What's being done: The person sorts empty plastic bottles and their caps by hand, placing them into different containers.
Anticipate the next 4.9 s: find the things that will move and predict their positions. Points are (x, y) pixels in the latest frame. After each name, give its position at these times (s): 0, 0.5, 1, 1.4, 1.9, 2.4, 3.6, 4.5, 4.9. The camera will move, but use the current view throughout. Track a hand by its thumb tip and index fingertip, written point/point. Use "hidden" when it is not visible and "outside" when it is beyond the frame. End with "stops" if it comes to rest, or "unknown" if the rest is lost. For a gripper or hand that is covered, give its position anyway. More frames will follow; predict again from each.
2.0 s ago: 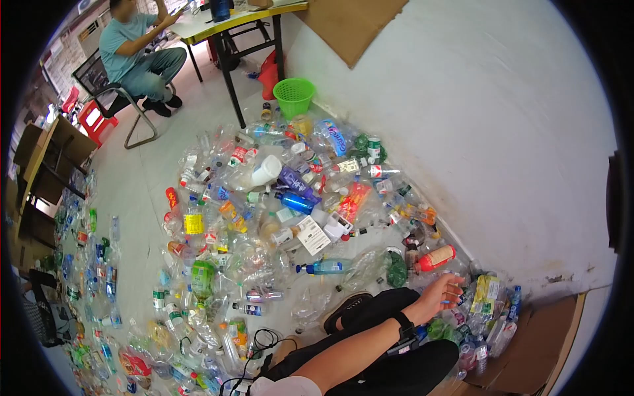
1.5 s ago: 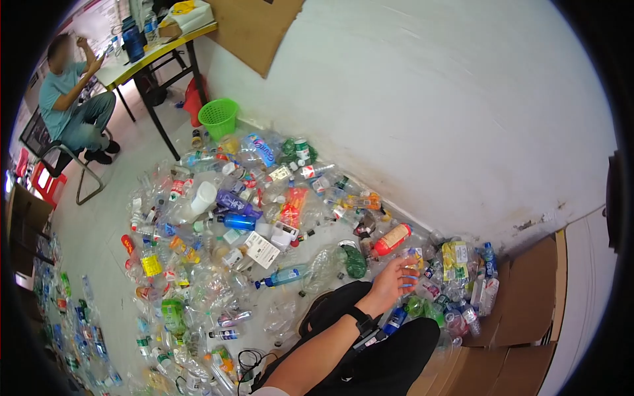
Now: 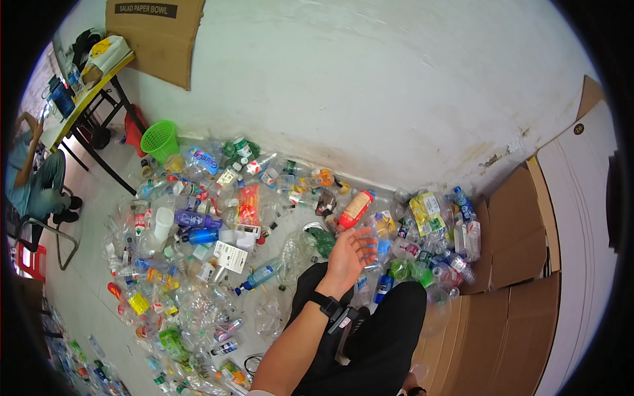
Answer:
left hand: (353, 230)/(371, 231) (354, 230)/(372, 231) (355, 230)/(372, 231) (354, 231)/(371, 231) (358, 236)/(374, 234) (326, 229)/(347, 227) (213, 271)/(206, 264) (212, 238)/(213, 221) (212, 238)/(218, 216)
right hand: (395, 376)/(399, 373) (392, 378)/(397, 376) (390, 377)/(394, 376) (390, 378)/(394, 376) (390, 381)/(394, 379) (389, 384)/(391, 381) (399, 378)/(396, 379) (391, 392)/(389, 394) outside

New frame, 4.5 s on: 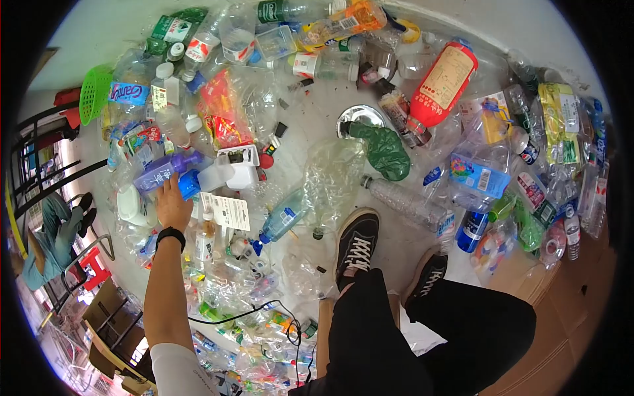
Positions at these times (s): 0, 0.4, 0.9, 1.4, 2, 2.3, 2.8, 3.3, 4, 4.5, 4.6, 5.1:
blue plastic bottle with black cap: (187, 185) (190, 182) (172, 204) (135, 189) hidden outside (524, 392) outside outside outside outside outside
left hand: (187, 202)/(177, 176) (191, 194)/(184, 158) (178, 205)/(153, 176) (71, 223)/(96, 207) unknown
right hand: (441, 353)/(439, 351) (433, 363)/(433, 360) (438, 368)/(439, 364) (457, 350)/(461, 345) outside/(533, 390) outside/(534, 390) outside/(528, 392) outside outside outside/(493, 395) outside/(492, 394) (468, 395)/(489, 388)

